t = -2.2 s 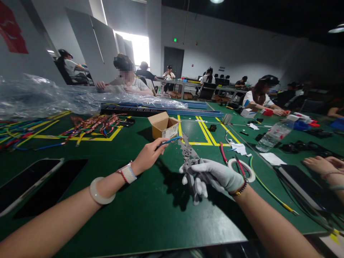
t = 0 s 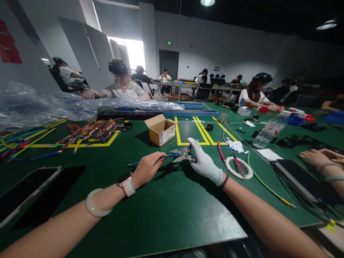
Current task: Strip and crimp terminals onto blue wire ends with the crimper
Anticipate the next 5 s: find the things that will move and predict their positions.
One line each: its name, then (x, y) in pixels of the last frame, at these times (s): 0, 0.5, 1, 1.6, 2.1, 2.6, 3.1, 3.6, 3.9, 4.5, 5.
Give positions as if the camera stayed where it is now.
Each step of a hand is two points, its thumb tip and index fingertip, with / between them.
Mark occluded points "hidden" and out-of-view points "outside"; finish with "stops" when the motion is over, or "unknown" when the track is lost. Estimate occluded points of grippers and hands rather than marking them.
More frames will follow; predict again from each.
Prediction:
left hand: (165, 159)/(168, 157) (167, 163)/(170, 162) (166, 161)/(168, 161) (167, 162)/(169, 163) (166, 161)/(168, 160) (166, 162)/(168, 160) (166, 162)/(169, 159) (166, 163)/(169, 161) (166, 162)/(169, 159) (67, 188)/(54, 178) (78, 179)/(68, 166)
right hand: (191, 158)/(189, 140) (193, 160)/(187, 142) (193, 159)/(189, 139) (194, 158)/(187, 142) (190, 160)/(186, 148) (192, 161)/(184, 150) (192, 161)/(184, 148) (193, 161)/(186, 151) (190, 160)/(187, 152) stops

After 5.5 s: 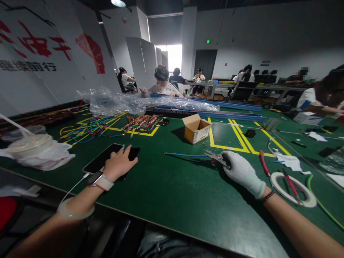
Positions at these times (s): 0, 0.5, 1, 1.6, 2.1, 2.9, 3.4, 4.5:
dark blue smartphone: (128, 158) (128, 158) (128, 158) (128, 158) (128, 158) (128, 158) (131, 165) (144, 193)
left hand: (138, 156)/(130, 145) (139, 156)/(133, 143) (137, 152)/(130, 141) (125, 157)/(139, 143) (126, 176)/(118, 157) (128, 182)/(123, 160) (135, 175)/(120, 159) (137, 194)/(147, 178)

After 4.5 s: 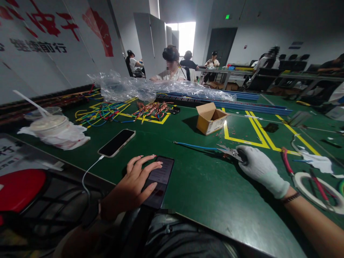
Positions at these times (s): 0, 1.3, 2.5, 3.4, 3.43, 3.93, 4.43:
dark blue smartphone: (159, 181) (156, 184) (159, 181) (159, 180) (159, 180) (159, 182) (153, 158)
left hand: (151, 180)/(160, 166) (157, 187)/(167, 175) (150, 176)/(160, 165) (150, 192)/(162, 178) (149, 192)/(161, 178) (157, 199)/(150, 174) (151, 169)/(138, 151)

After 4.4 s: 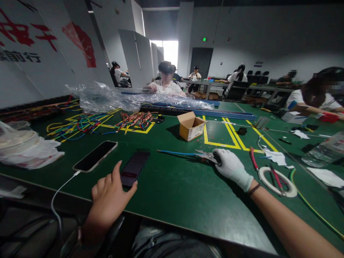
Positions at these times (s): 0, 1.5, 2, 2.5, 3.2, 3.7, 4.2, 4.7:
blue wire: (178, 154) (177, 154) (177, 153) (160, 150) (188, 153) (188, 155) stops
dark blue smartphone: (134, 168) (125, 154) stops
right hand: (217, 160)/(213, 154) (217, 160)/(214, 153) (217, 161)/(214, 153) (216, 160)/(214, 153) (220, 156)/(219, 149) (224, 157)/(218, 140) (225, 157)/(218, 141) (223, 155)/(221, 148)

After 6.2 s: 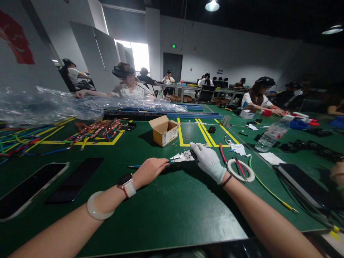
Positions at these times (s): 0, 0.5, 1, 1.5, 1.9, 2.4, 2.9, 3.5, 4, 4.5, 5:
blue wire: (155, 164) (156, 165) (155, 168) (156, 168) (155, 168) (162, 169) (168, 169) (168, 170) (167, 168) (160, 166) (160, 169)
metal wire stripper and crimper: (187, 156) (185, 156) (185, 153) (185, 153) (187, 156) (185, 154) (185, 154) (185, 155) (188, 154) (187, 135) (171, 135)
left hand: (169, 165)/(169, 164) (169, 165)/(170, 165) (171, 165)/(173, 166) (171, 164)/(174, 162) (171, 164)/(173, 165) (175, 167)/(175, 169) (179, 170)/(179, 170) (180, 171)/(180, 170) (178, 168)/(178, 170) (173, 165)/(173, 167) (171, 167)/(174, 165)
right hand: (196, 154)/(191, 145) (196, 155)/(189, 142) (194, 156)/(191, 141) (195, 155)/(193, 150) (195, 158)/(190, 155) (197, 157)/(188, 142) (193, 158)/(191, 141) (194, 159)/(190, 153) (196, 159)/(190, 157) (192, 142)/(189, 141) (173, 138)/(173, 139)

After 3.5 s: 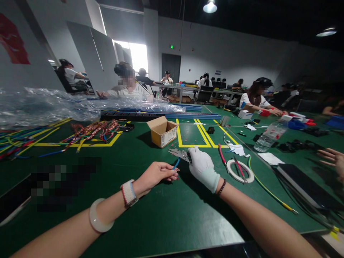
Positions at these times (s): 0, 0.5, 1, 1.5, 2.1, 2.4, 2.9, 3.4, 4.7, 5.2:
blue wire: (167, 171) (166, 170) (159, 168) (158, 171) (159, 169) (157, 166) (165, 160) (164, 161) (166, 157) (162, 159)
metal wire stripper and crimper: (184, 156) (187, 155) (185, 135) (170, 136) (191, 135) (201, 144) (196, 151) (194, 152) (192, 161) (190, 161)
left hand: (179, 173)/(179, 171) (177, 170)/(177, 172) (172, 166)/(172, 168) (170, 169)/(173, 166) (170, 168)/(170, 166) (169, 164)/(169, 165) (171, 160)/(172, 159) (171, 159)/(170, 164) (177, 157)/(174, 162) (174, 156)/(175, 158)
right hand: (193, 160)/(189, 153) (196, 160)/(189, 158) (191, 143)/(188, 142) (171, 139)/(171, 139) (192, 144)/(187, 140) (198, 152)/(194, 147) (198, 155)/(197, 149) (201, 156)/(202, 144) (193, 175)/(195, 182) (191, 175)/(188, 183)

